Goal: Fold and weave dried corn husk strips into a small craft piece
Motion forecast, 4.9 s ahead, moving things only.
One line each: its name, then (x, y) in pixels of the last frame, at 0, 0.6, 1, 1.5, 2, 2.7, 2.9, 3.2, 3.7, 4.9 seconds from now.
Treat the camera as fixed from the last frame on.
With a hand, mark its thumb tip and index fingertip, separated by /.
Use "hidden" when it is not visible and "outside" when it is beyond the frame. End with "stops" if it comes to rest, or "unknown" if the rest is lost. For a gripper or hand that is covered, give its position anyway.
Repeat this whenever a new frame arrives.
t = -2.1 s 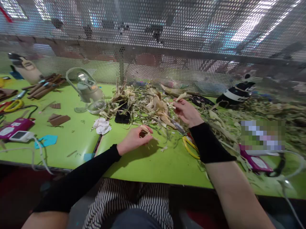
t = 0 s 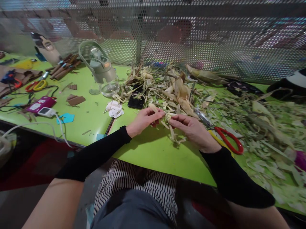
folded corn husk strip piece: (158, 114) (159, 115) (160, 115) (158, 115) (157, 119) (164, 117) (166, 118) (167, 122) (165, 124) (163, 127)
thin corn husk strip: (169, 120) (168, 119) (169, 116) (172, 116) (185, 106) (170, 115) (172, 114) (172, 118) (171, 123) (169, 131)
left hand: (165, 112)/(163, 115) (165, 112)/(163, 114) (163, 109)/(163, 111) (161, 111)/(162, 113) (164, 115)/(160, 118) (167, 113)/(166, 114) (172, 119)/(167, 116) (172, 123)/(167, 120) (171, 126)/(165, 122) (169, 133)/(166, 128)
right hand: (166, 120)/(166, 123) (165, 125)/(168, 124) (167, 121)/(166, 119) (172, 118)/(169, 116) (184, 107)/(190, 94) (164, 121)/(168, 120) (166, 121)/(169, 121) (170, 124)/(171, 122) (172, 125)/(172, 124) (169, 133)/(175, 132)

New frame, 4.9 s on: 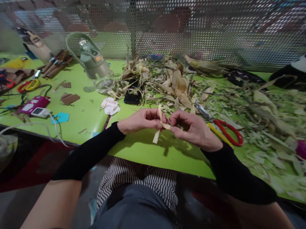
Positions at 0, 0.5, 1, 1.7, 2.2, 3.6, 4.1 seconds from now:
folded corn husk strip piece: (160, 122) (162, 115) (165, 117) (164, 109) (166, 114) (159, 110) (154, 103)
thin corn husk strip: (166, 126) (169, 111) (172, 114) (172, 106) (175, 111) hidden hidden
left hand: (166, 128)/(163, 123) (167, 113)/(161, 115) (171, 118)/(163, 118) (169, 111)/(162, 114) (174, 116)/(162, 119) (167, 109)/(158, 111) (161, 103)/(155, 108)
right hand: (167, 128)/(173, 126) (168, 117)/(168, 117) (166, 121)/(169, 122) (163, 116)/(166, 116) (167, 119)/(167, 118) (160, 118)/(165, 118) (172, 104)/(167, 111)

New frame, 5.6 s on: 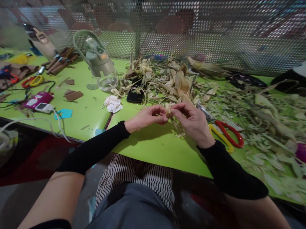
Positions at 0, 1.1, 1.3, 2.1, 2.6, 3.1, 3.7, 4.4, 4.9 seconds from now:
folded corn husk strip piece: (168, 112) (170, 112) (171, 115) (169, 111) (165, 116) (163, 109) (164, 103) (167, 107) (169, 111)
left hand: (171, 118)/(165, 116) (172, 114)/(165, 113) (171, 116)/(165, 117) (174, 116)/(168, 111) (170, 119)/(169, 120) (167, 111)/(166, 111) (161, 103)/(165, 103) (166, 111)/(166, 114) (168, 115)/(165, 117)
right hand: (169, 109)/(170, 110) (177, 107)/(172, 108) (169, 111)/(169, 116) (167, 111)/(168, 112) (165, 112)/(173, 124) (162, 116)/(168, 125) (163, 110)/(166, 121) (162, 111)/(169, 122) (166, 118)/(178, 128)

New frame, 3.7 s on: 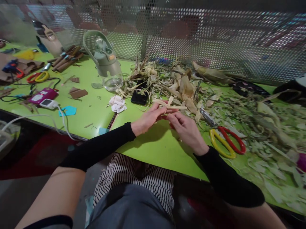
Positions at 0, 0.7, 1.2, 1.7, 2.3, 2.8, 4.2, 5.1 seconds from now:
folded corn husk strip piece: (168, 106) (172, 110) (173, 114) (173, 114) (170, 107) (175, 109) (177, 119) (177, 117)
left hand: (166, 106)/(170, 106) (170, 114)/(169, 117) (173, 118)/(168, 120) (172, 115)/(175, 110) (170, 109)/(171, 112) (175, 108)/(172, 110) (192, 125)/(179, 123) (184, 125)/(179, 120)
right hand: (168, 113)/(170, 124) (167, 114)/(172, 126) (171, 121)/(182, 132) (170, 120)/(176, 128) (171, 111)/(170, 108) (178, 108)/(175, 110) (186, 109)/(184, 121) (177, 122)/(190, 135)

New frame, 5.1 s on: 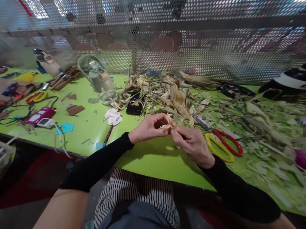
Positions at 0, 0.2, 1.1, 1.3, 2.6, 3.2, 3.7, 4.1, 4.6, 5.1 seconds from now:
folded corn husk strip piece: (168, 125) (168, 122) (167, 120) (166, 121) (165, 124) (162, 120) (165, 118) (165, 116) (167, 119) (166, 120)
left hand: (175, 132)/(171, 128) (175, 128)/(169, 124) (171, 124)/(168, 119) (171, 119)/(167, 116) (168, 122)/(167, 114) (165, 123)/(163, 124) (163, 119)/(166, 118) (164, 117)/(165, 115) (165, 120)/(163, 115) (169, 122)/(164, 121)
right hand: (170, 130)/(183, 143) (169, 127)/(177, 139) (174, 117)/(177, 122) (168, 124)/(174, 117) (170, 117)/(171, 122) (165, 126)/(161, 124) (166, 123)/(166, 127) (165, 122)/(165, 123) (169, 118)/(170, 119) (166, 120)/(167, 121)

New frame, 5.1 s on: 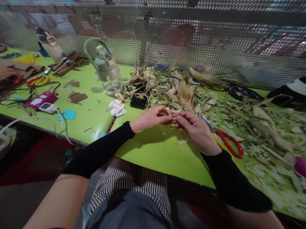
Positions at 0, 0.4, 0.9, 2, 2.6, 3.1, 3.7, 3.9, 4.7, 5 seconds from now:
left hand: (175, 118)/(170, 117) (177, 120)/(172, 119) (174, 118)/(169, 111) (173, 116)/(173, 109) (174, 113)/(165, 105) (174, 114)/(167, 117) (171, 123)/(175, 117) (174, 123)/(173, 119) (175, 122)/(173, 118) (176, 119)/(174, 120)
right hand: (173, 115)/(173, 117) (172, 117)/(173, 117) (174, 116)/(172, 119) (174, 114)/(176, 123) (171, 116)/(169, 114) (169, 115)/(169, 116) (176, 110)/(175, 114) (176, 111)/(175, 116) (175, 112)/(176, 114) (177, 111)/(180, 109)

